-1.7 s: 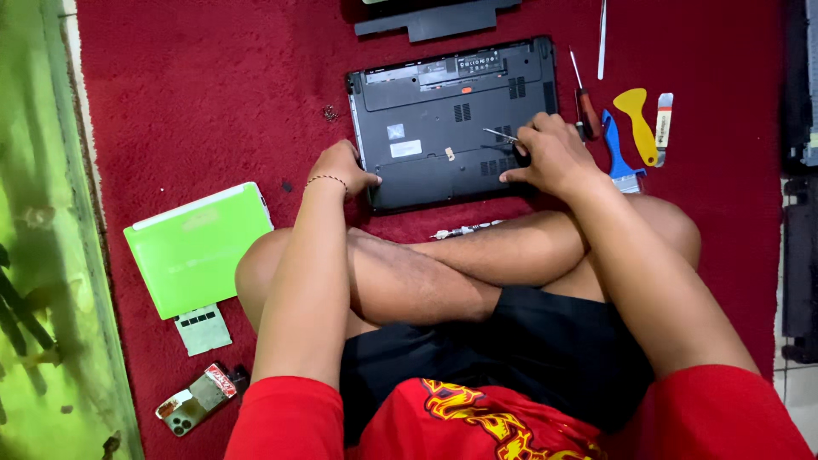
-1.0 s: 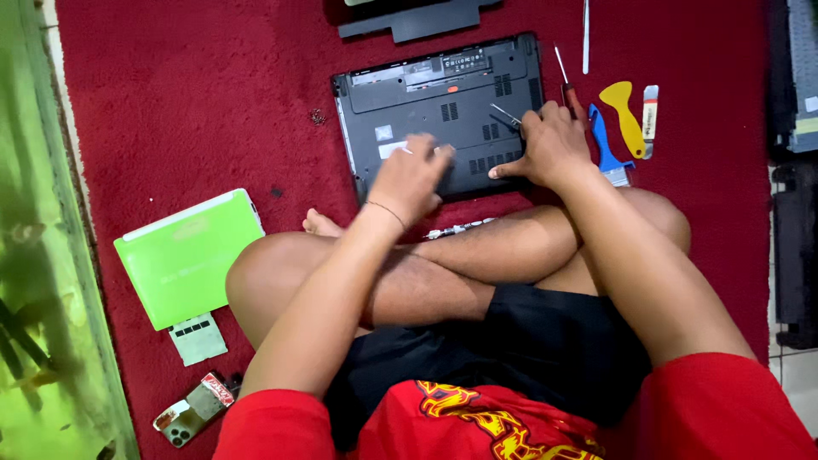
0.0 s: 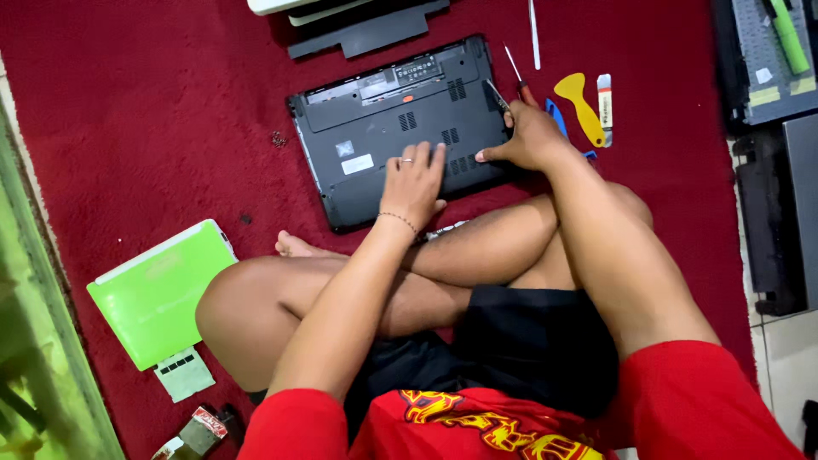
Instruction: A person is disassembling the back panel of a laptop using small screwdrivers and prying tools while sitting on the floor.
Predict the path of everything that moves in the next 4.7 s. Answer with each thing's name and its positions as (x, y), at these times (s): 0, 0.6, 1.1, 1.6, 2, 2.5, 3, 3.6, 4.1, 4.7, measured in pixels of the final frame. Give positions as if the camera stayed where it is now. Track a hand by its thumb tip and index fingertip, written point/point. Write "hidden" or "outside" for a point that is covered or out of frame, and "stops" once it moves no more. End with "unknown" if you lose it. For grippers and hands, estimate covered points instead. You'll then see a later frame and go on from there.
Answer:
small red-handled precision screwdriver: (502, 103) (508, 98) (501, 100) (501, 103) (490, 107) (448, 150) (446, 155) (450, 156) (450, 157) (441, 163)
left hand: (440, 208)/(441, 146) (420, 219)/(416, 157) (421, 215)/(424, 152) (424, 216)/(428, 152) (425, 216)/(428, 151) (388, 225)/(402, 154) (373, 229)/(372, 173) (342, 232)/(354, 179) (350, 217)/(341, 182) (394, 230)/(416, 179)
right hand: (482, 162)/(511, 130) (487, 146)/(514, 129) (484, 146)/(509, 129) (481, 167)/(510, 132) (479, 167)/(504, 128) (458, 198)/(466, 159) (456, 196)/(466, 163) (458, 196)/(469, 164) (457, 197)/(469, 166) (457, 200)/(458, 169)

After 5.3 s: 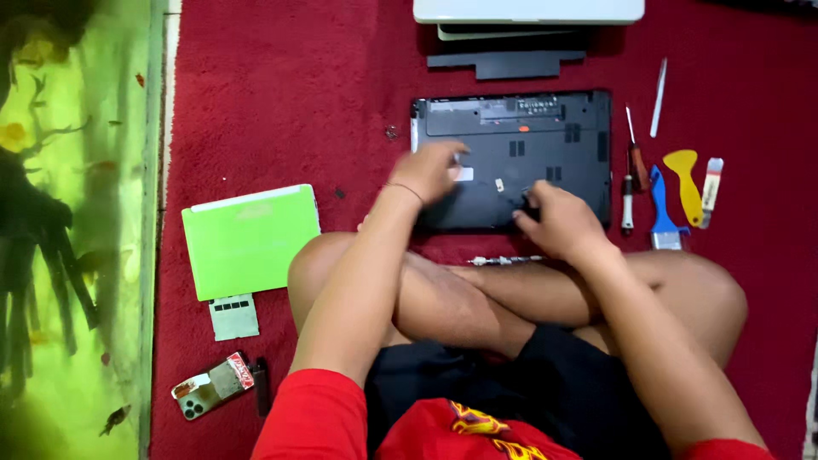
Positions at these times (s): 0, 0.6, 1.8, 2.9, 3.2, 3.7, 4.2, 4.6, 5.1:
small red-handled precision screwdriver: (528, 201) (549, 150) (527, 160) (536, 166) (534, 168) (534, 171) (532, 174) (533, 174) (514, 202)
left hand: (456, 168)/(467, 150) (382, 134)/(390, 137) (390, 137)/(385, 137) (468, 173)/(471, 165) (469, 175)/(472, 166) (468, 179)/(470, 171) (469, 183)/(472, 173) (468, 183)/(472, 167) (438, 225)/(414, 222)
right hand: (518, 218)/(536, 207) (547, 161)/(548, 148) (527, 170)/(526, 153) (553, 161)/(554, 157) (548, 164)/(548, 159) (551, 166)/(552, 161) (548, 169)/(549, 164) (547, 170)/(550, 164) (521, 192)/(520, 190)

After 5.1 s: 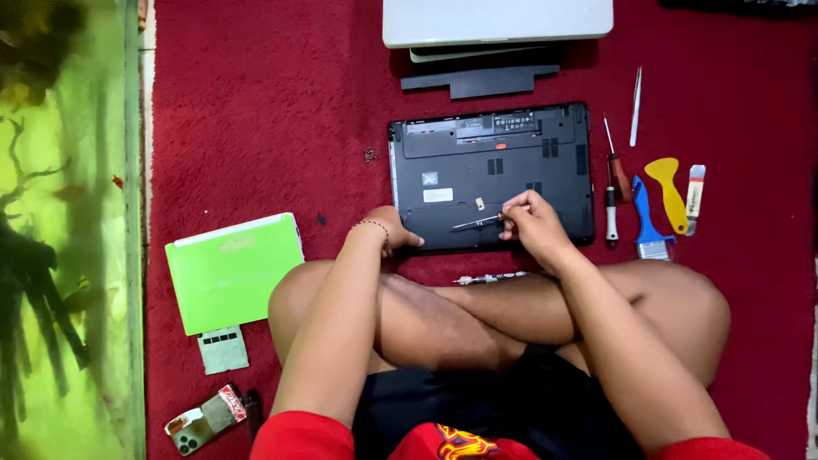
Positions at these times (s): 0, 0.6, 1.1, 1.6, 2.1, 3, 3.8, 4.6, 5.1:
small red-handled precision screwdriver: (498, 218) (512, 202) (445, 229) (419, 233) (412, 231) (454, 217) (467, 213) (432, 230) (414, 233)
left hand: (424, 245)/(400, 243) (416, 232)/(403, 238) (368, 243)/(371, 237) (396, 235)/(401, 231) (398, 241)/(404, 237) (408, 242)/(418, 227) (418, 227)/(422, 220) (396, 235)/(394, 226) (394, 245)/(394, 234)
right hand: (505, 209)/(504, 206) (519, 189)/(518, 188) (437, 234)/(440, 227) (421, 231)/(428, 226) (412, 236)/(425, 237) (450, 218)/(452, 211) (480, 207)/(478, 205) (428, 234)/(431, 227) (414, 232)/(422, 232)

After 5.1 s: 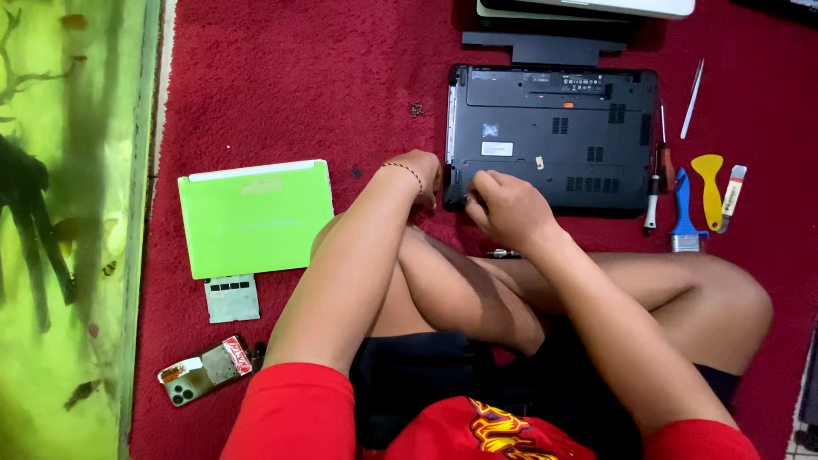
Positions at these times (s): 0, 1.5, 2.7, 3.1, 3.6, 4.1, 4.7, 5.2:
left hand: (435, 208)/(434, 197) (459, 200)/(476, 155) (454, 209)/(456, 203) (452, 210)/(459, 201) (410, 131)/(414, 121) (419, 119)/(424, 122) (428, 110)/(426, 112) (447, 106)/(446, 111)
right hand: (470, 194)/(478, 194) (459, 192)/(474, 179) (460, 194)/(465, 190) (465, 199)/(466, 196) (466, 200)/(468, 195) (461, 188)/(463, 193) (459, 190)/(461, 192) (443, 201)/(460, 191)

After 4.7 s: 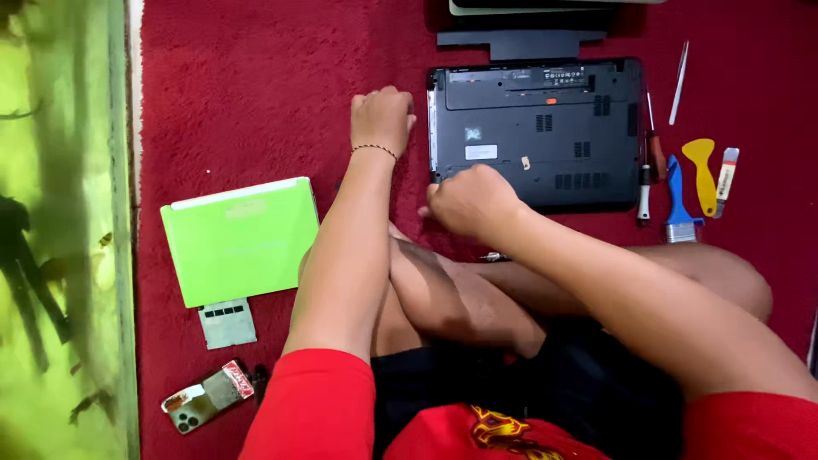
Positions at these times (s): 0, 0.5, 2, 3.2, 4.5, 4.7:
left hand: (408, 115)/(406, 116) (423, 117)/(422, 121) (490, 170)/(490, 159) (498, 190)/(503, 152) (496, 213)/(502, 194) (514, 215)/(527, 155)
right hand: (445, 198)/(447, 199) (430, 210)/(446, 198) (576, 188)/(589, 180) (571, 196)/(584, 189) (537, 203)/(551, 198) (530, 207)/(536, 188)

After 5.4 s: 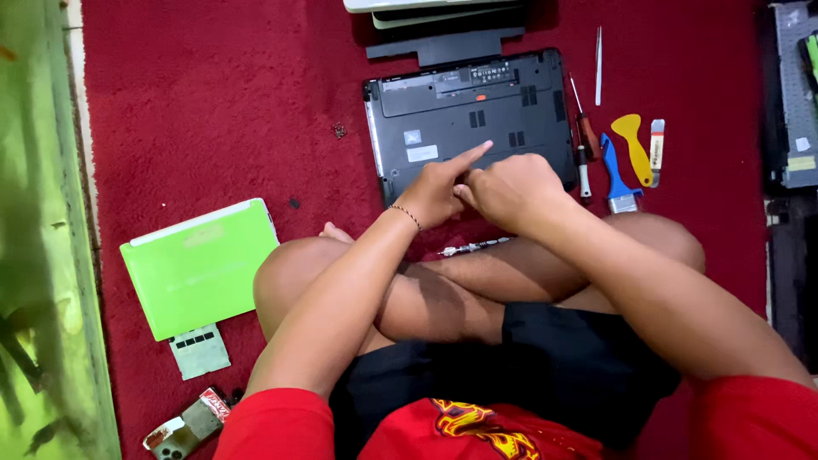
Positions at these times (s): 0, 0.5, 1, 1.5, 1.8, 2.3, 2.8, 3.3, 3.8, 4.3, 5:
left hand: (468, 201)/(484, 148) (474, 199)/(483, 147) (463, 210)/(473, 189) (472, 206)/(471, 200) (447, 209)/(466, 188) (444, 211)/(464, 186) (441, 214)/(461, 182) (442, 219)/(467, 174) (448, 215)/(469, 172) (449, 215)/(467, 170) (336, 131)/(339, 116)
right hand: (468, 192)/(493, 194) (482, 186)/(486, 184) (486, 191)/(498, 189) (486, 194)/(489, 191) (476, 197)/(497, 191) (470, 205)/(483, 195) (469, 198)/(477, 184) (483, 195)/(473, 181) (478, 194)/(485, 187) (480, 198)/(468, 193) (492, 195)/(496, 196)

